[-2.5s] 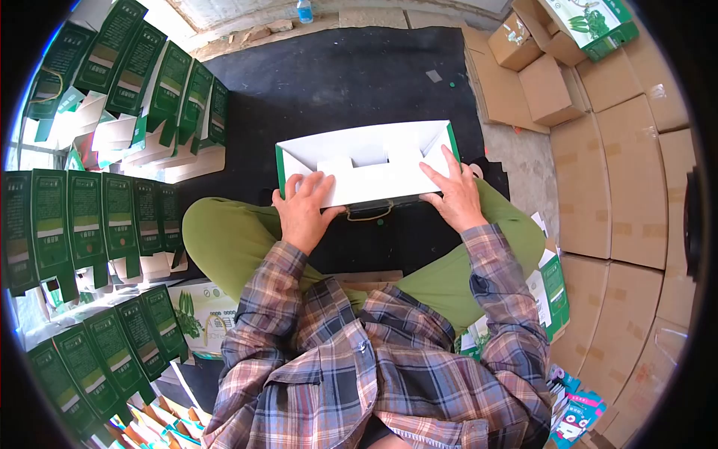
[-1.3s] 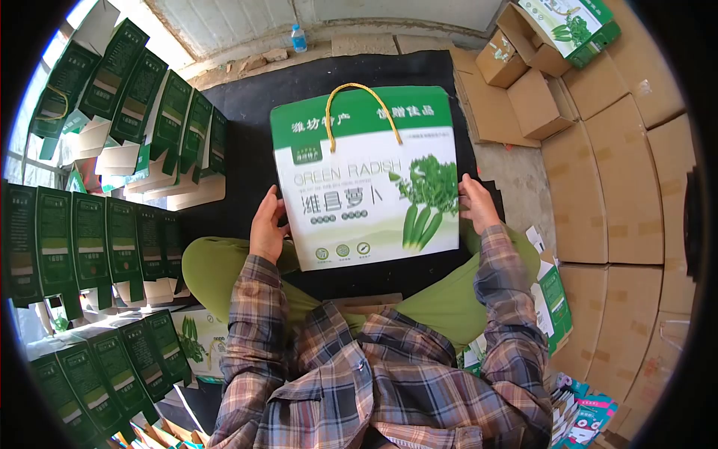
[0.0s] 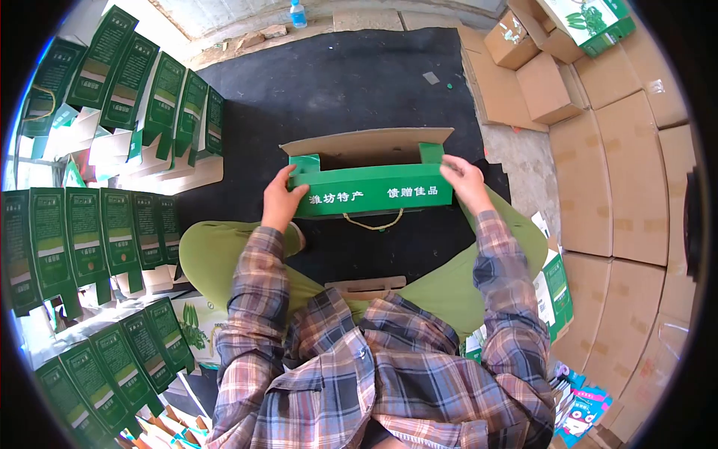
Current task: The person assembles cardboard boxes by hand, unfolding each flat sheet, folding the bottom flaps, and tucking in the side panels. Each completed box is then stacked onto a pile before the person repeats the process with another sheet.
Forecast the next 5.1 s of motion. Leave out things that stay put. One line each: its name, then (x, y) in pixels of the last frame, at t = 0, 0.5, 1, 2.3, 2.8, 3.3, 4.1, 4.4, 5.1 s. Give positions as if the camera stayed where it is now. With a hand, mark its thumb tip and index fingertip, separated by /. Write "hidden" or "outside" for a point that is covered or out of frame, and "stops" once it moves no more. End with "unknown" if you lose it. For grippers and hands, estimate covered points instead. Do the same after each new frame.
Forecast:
green and white radish gift box: (368, 175) (368, 177) (366, 178) (136, 212) (215, 221) (217, 235) (203, 225) (201, 226) (180, 238)
green and white radish gift box: (550, 297) (550, 297) (550, 297) (550, 297) (550, 297) (550, 297) (550, 297) (550, 297) (530, 313)
left hand: (307, 184)/(297, 166) (335, 213)/(333, 177) (335, 212)/(331, 170) (169, 273)/(161, 259) (219, 252)/(226, 243) (221, 266)/(229, 259) (203, 250)/(213, 243) (205, 250)/(214, 255) (189, 168)/(190, 149)
right hand: (440, 164)/(441, 154) (429, 202)/(424, 170) (421, 205)/(418, 166) (476, 139)/(477, 122) (485, 151)/(484, 135) (482, 144)/(481, 127) (546, 180)/(548, 165) (539, 268)/(542, 260) (488, 323)/(479, 321)

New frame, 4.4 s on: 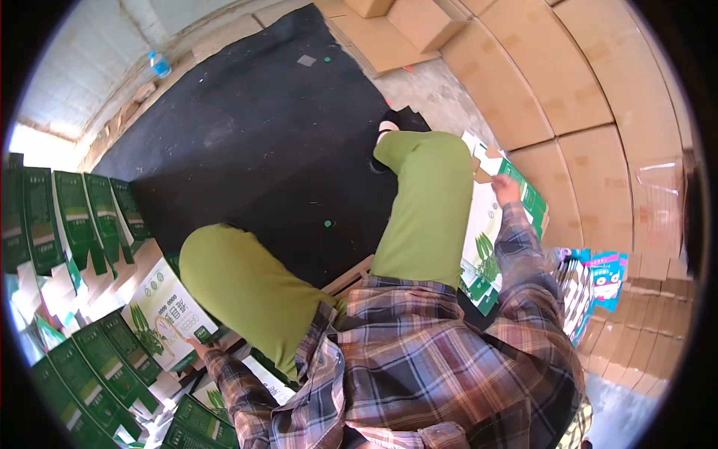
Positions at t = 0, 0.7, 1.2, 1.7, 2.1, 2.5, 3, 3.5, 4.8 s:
green and white radish gift box: (171, 314) (151, 353) stops
green and white radish gift box: (494, 230) (503, 225) (525, 213) (483, 116) (322, 176) (293, 190) (286, 176) (281, 178) (292, 210)
left hand: (187, 335)/(198, 333) (119, 282)/(110, 262) (259, 225)/(259, 213) (222, 221)/(204, 195) (162, 265)/(154, 250) (183, 238)/(176, 223) (182, 244)/(172, 223) (206, 226)/(182, 221) (225, 239)/(212, 225)
right hand: (493, 182)/(492, 173) (473, 253)/(464, 256) (513, 227)/(505, 226) (536, 169)/(521, 157) (447, 92)/(438, 104) (391, 89)/(402, 84) (364, 89)/(391, 59) (364, 90)/(353, 69) (342, 168)/(329, 128)

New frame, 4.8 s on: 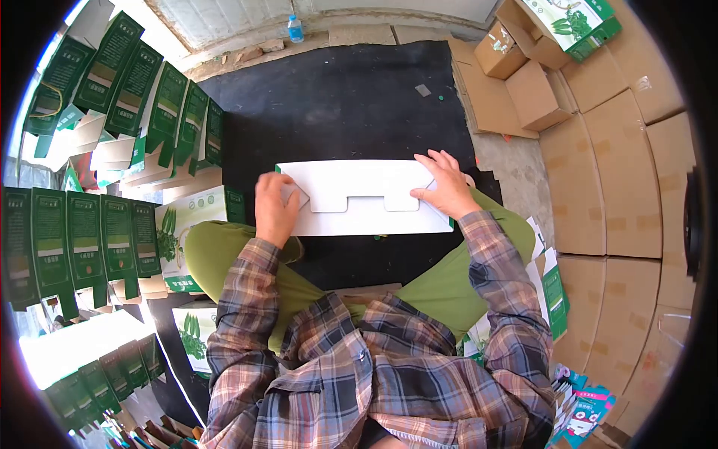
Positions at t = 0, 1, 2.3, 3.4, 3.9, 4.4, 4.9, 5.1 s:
green and white radish gift box: (365, 198) (364, 228) (366, 183) (367, 184) (364, 179) (342, 136) (102, 214) (138, 244)
left hand: (295, 194)/(291, 178) (289, 186)/(298, 195) (310, 199)/(302, 183) (333, 217)/(328, 181) (337, 215)/(336, 178) (323, 188)/(291, 151) (124, 285)/(116, 273) (153, 294)/(153, 282)
right hand: (416, 190)/(421, 154) (437, 183)/(429, 196) (445, 169)/(440, 165) (418, 210)/(413, 172) (414, 210)/(410, 169) (462, 146)/(471, 116) (463, 126)/(460, 107) (472, 135)/(470, 118)

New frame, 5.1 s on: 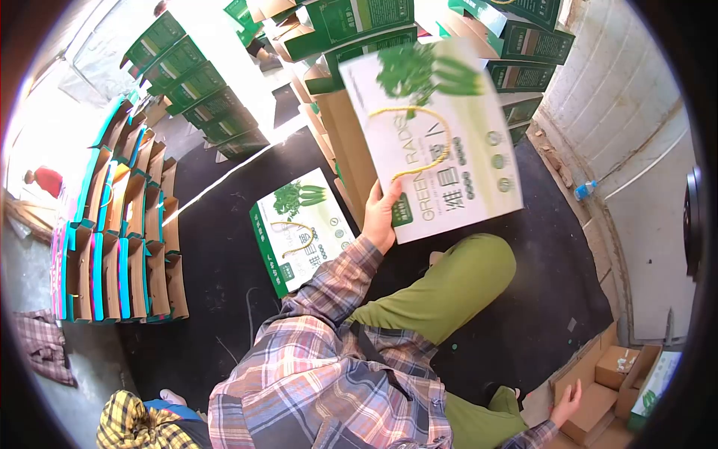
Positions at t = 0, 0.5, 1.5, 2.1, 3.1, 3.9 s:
green and white radish gift box: (426, 144) (410, 162) (419, 159) (435, 168) stops
left hand: (397, 180)/(398, 172) (391, 178)/(397, 182) (391, 175)/(377, 183) (519, 190)/(520, 173) (536, 240)/(543, 228) (539, 273)/(549, 263)
right hand: (569, 386)/(578, 378) (551, 427)/(558, 423) outside outside/(389, 448) outside outside

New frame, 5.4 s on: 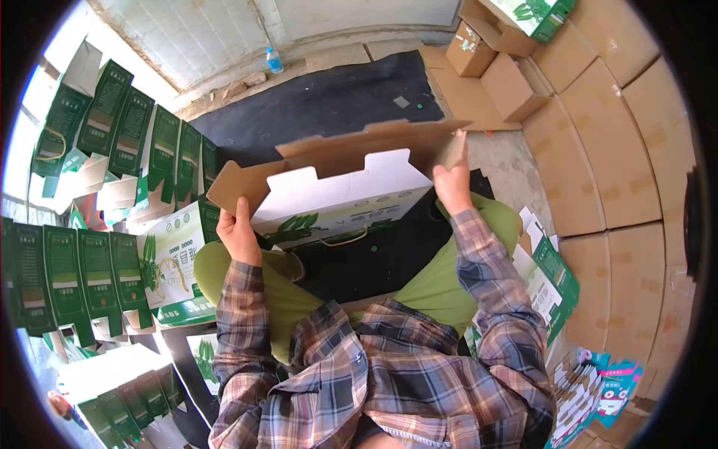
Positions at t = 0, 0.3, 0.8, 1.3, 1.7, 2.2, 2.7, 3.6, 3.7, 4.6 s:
green and white radish gift box: (342, 185) (345, 186) (356, 187) (352, 199) (347, 200) (346, 197) (346, 199) (359, 233) (358, 227) (356, 187)
left hand: (244, 198)/(245, 189) (248, 202)/(243, 194) (277, 181)/(270, 140) (311, 233)/(302, 200) (263, 212)/(247, 192) (305, 213)/(294, 192) (324, 232)/(315, 206) (275, 201)/(288, 205) (274, 202)/(282, 199) (288, 203)/(283, 191)
right hand: (441, 163)/(460, 130) (445, 178)/(445, 141) (450, 197)/(452, 162) (437, 197)/(440, 168) (418, 198)/(414, 187) (412, 196)/(410, 177) (404, 218)/(399, 193) (431, 179)/(431, 193) (436, 172)/(430, 186) (432, 180)/(429, 174)

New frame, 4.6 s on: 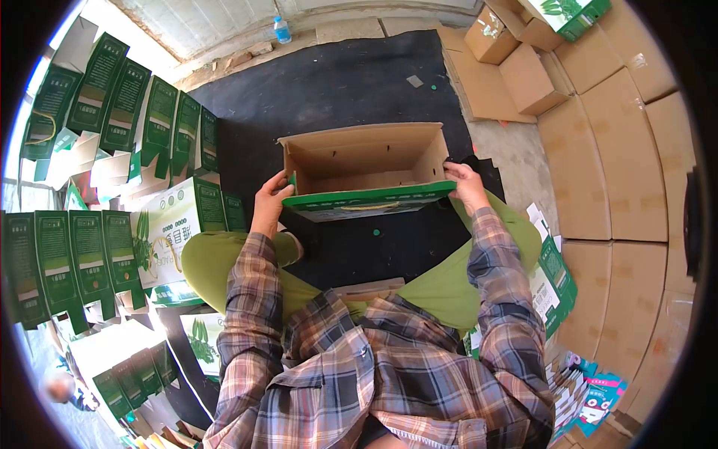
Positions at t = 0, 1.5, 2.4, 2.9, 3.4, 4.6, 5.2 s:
green and white radish gift box: (366, 172) (365, 174) (355, 165) (194, 148) (161, 379) (214, 356) (300, 364)
flat green and white box sheet: (547, 286) (547, 286) (547, 286) (547, 286) (547, 286) (547, 286) (561, 297)
left hand: (290, 183)/(284, 170) (332, 212)/(335, 173) (343, 204)/(330, 168) (161, 262)/(145, 234) (195, 437)/(189, 417) (201, 378)/(201, 379) (272, 202)/(277, 186)
right hand: (446, 170)/(443, 162) (419, 202)/(416, 167) (433, 180)/(435, 141) (513, 145)/(514, 129) (511, 130)/(509, 118) (502, 296)/(500, 293) (492, 322)/(486, 325)

